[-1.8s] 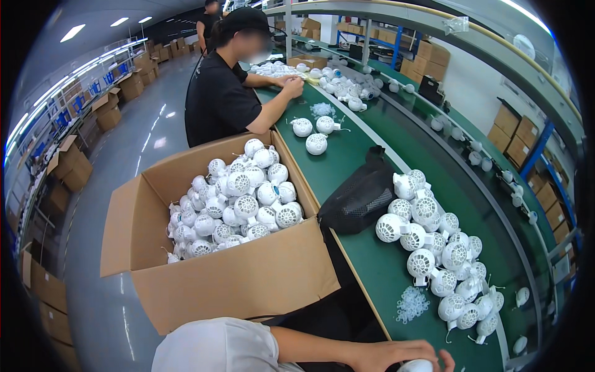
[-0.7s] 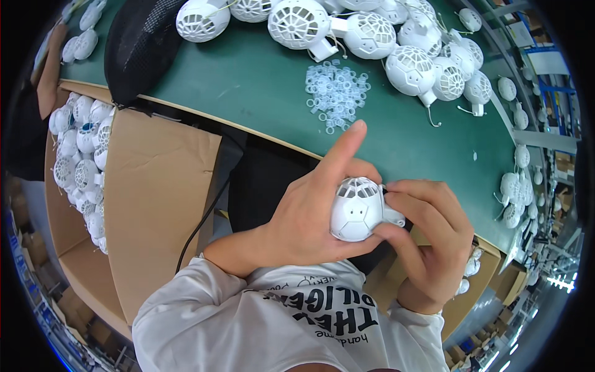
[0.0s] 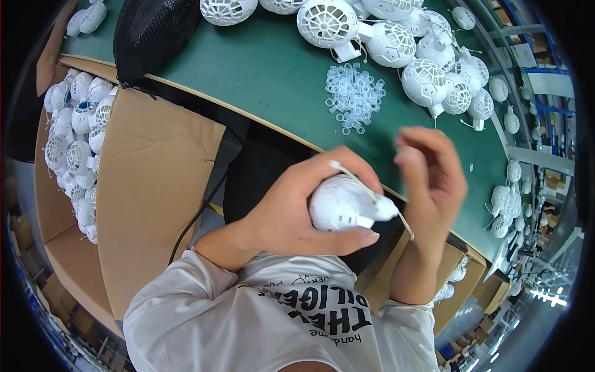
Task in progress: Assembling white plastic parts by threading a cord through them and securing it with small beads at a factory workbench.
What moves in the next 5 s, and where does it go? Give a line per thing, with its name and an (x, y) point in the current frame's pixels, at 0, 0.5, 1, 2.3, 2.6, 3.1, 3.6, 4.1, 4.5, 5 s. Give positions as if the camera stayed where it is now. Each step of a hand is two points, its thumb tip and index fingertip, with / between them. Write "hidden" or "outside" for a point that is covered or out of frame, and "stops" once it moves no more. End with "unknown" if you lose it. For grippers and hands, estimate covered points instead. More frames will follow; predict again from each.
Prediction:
white plastic ball housing with wires: (344, 205) (320, 185) (330, 181) (364, 212) (359, 213) (352, 214) (346, 210) (326, 201) (331, 204) (338, 219)
small clear plastic ring: hidden (378, 131) (413, 167) (400, 215) (392, 216) (378, 218) hidden hidden hidden hidden
small clear plastic ring: hidden hidden hidden hidden hidden hidden hidden (362, 122) (409, 160) (398, 173)
left hand: (365, 242)/(377, 198) (348, 187)/(356, 161) (351, 178)/(355, 146) (380, 229)/(386, 190) (384, 222)/(380, 193) (379, 229)/(377, 194) (369, 224)/(372, 195) (349, 208)/(361, 171) (347, 199)/(365, 171) (352, 220)/(373, 196)
right hand: (404, 150)/(406, 134) (382, 140)/(387, 132) (420, 176)/(412, 156) (423, 219)/(445, 205) (411, 226)/(439, 214) (400, 229)/(432, 213) (398, 238)/(430, 216) (372, 130)/(376, 120) (405, 167)/(415, 150) (392, 184)/(401, 161)

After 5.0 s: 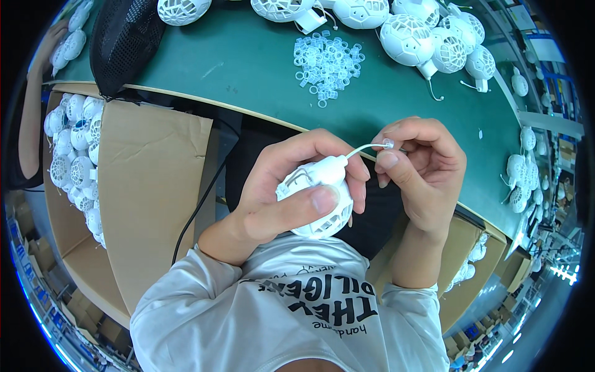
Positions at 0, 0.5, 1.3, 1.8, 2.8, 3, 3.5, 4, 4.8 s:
white plastic ball housing with wires: (315, 201) (341, 193) (351, 202) (338, 204) (331, 199) (328, 199) (358, 188) (496, 203) (515, 229)
small clear plastic ring: (388, 144) (412, 187) (390, 198) hidden hidden (359, 199) hidden hidden hidden
left hand: (326, 201)/(357, 173) (358, 182)/(369, 154) (369, 206)/(383, 169) (361, 215)/(373, 180) (360, 216)/(363, 174) (361, 219)/(366, 177) (329, 197)/(360, 147) (382, 214)/(387, 140) (375, 192)/(387, 148)
right hand: (382, 157)/(389, 130) (411, 184)/(433, 153) (397, 205)/(439, 190) (386, 230)/(428, 213) (384, 241)/(426, 211) (380, 237)/(420, 218) (326, 225)/(378, 149) (482, 201)/(509, 200) (463, 79)/(484, 67)

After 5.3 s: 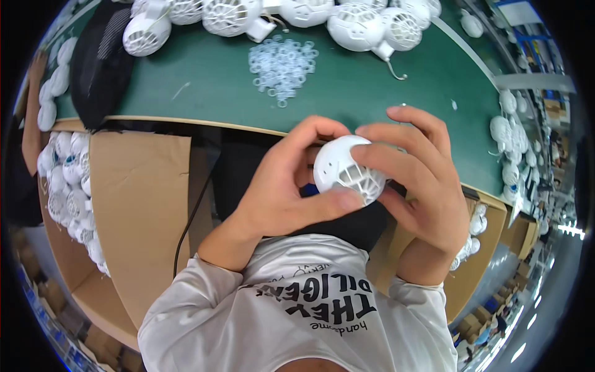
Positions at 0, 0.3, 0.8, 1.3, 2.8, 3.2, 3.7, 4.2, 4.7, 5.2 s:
white plastic ball housing with wires: (349, 171) (318, 177) (293, 204) (249, 188) (301, 186) (317, 186) (312, 199) (303, 197) (294, 190) (258, 180)
small clear plastic ring: hidden hidden hidden (282, 108) (372, 154) (362, 174) (353, 194) (339, 195) hidden hidden
left hand: (357, 201)/(345, 125) (328, 209)/(326, 129) (324, 198)/(337, 182) (235, 173)/(279, 160) (334, 204)/(327, 151) (336, 191)/(338, 146) (344, 206)/(343, 172) (342, 204)/(336, 182) (333, 194)/(328, 174) (286, 184)/(282, 141)
right hand: (382, 179)/(366, 138) (366, 187)/(360, 141) (376, 148)/(373, 116) (295, 116)/(296, 108) (359, 165)/(367, 140) (384, 169)/(393, 135) (377, 190)/(392, 163) (364, 202)/(393, 179) (354, 210)/(388, 178) (334, 101)/(332, 86)

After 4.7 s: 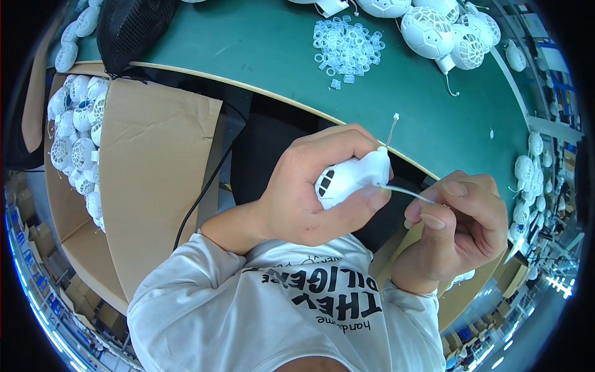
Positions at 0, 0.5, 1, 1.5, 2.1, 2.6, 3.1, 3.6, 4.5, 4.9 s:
white plastic ball housing with wires: (349, 181) (312, 160) (306, 156) (301, 142) (288, 135) (328, 175) (329, 194) (341, 189) (361, 187) (355, 185)
small clear plastic ring: hidden hidden hidden (385, 70) (393, 79) (422, 131) (414, 155) (402, 167) (390, 191) hidden
left hand: (381, 194)/(377, 171) (338, 172)/(343, 124) (327, 158)/(338, 108) (325, 126)/(342, 94) (266, 109)/(308, 106) (332, 186)/(362, 164) (328, 212)/(363, 192) (340, 204)/(374, 179) (385, 209)/(389, 165) (377, 212)/(375, 171)
right hand: (403, 215)/(444, 192) (395, 98)/(397, 83) (379, 77)/(377, 67) (397, 76)/(399, 71) (419, 85)/(418, 73) (416, 137)/(417, 116) (408, 163)/(415, 139) (391, 179)/(395, 158) (431, 204)/(456, 182) (412, 221)/(448, 198)

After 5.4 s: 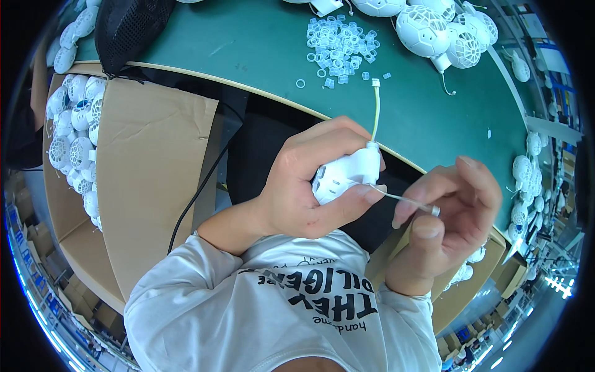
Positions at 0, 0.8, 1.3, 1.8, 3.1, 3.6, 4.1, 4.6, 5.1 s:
white plastic ball housing with wires: (345, 179) (505, 213) (517, 216) stops
white plastic ball housing with wires: (462, 48) (462, 48) (462, 48) (471, 64) (355, 195) (338, 177) (336, 167) (340, 169) (363, 174)
small clear plastic ring: (387, 75) (387, 75) (387, 75) (387, 75) (387, 75) (389, 76) (428, 129) (423, 161) (411, 181)
left hand: (371, 204)/(372, 163) (384, 221)/(414, 137) (385, 205)/(410, 159) (382, 198)/(404, 160) (378, 215)/(395, 181) (363, 183)/(374, 169) (369, 169)/(373, 157) (365, 177)/(369, 162) (383, 195)/(387, 151)
right hand: (408, 223)/(453, 170) (493, 208)/(525, 211) (485, 134)/(505, 114) (476, 96)/(487, 59) (435, 199)/(434, 186) (399, 87)/(400, 66) (418, 138)/(420, 118) (409, 169)/(420, 144) (428, 185)/(456, 161)

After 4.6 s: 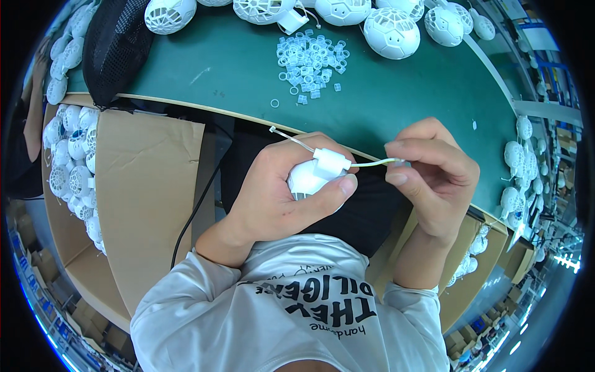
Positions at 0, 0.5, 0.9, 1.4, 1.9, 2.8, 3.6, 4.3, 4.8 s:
white plastic ball housing with wires: (316, 183) (337, 185) (343, 193) (327, 194) (330, 196) (326, 196) (329, 195) (326, 199) (332, 197)
small clear plastic ring: (396, 165) (388, 186) (384, 194) hidden hidden hidden hidden hidden (364, 201)
left hand: (343, 187)/(347, 172) (362, 202)/(363, 159) (367, 213)/(366, 171) (358, 213)/(358, 177) (355, 212)/(361, 179) (360, 219)/(359, 177) (361, 216)/(358, 175) unknown
right hand: (385, 174)/(392, 148) (402, 189)/(427, 162) (384, 204)/(425, 191) (382, 223)/(415, 195) (375, 227)/(418, 210) (366, 236)/(408, 217) (361, 238)/(406, 224) (362, 244)/(406, 226) (359, 243)/(402, 229)

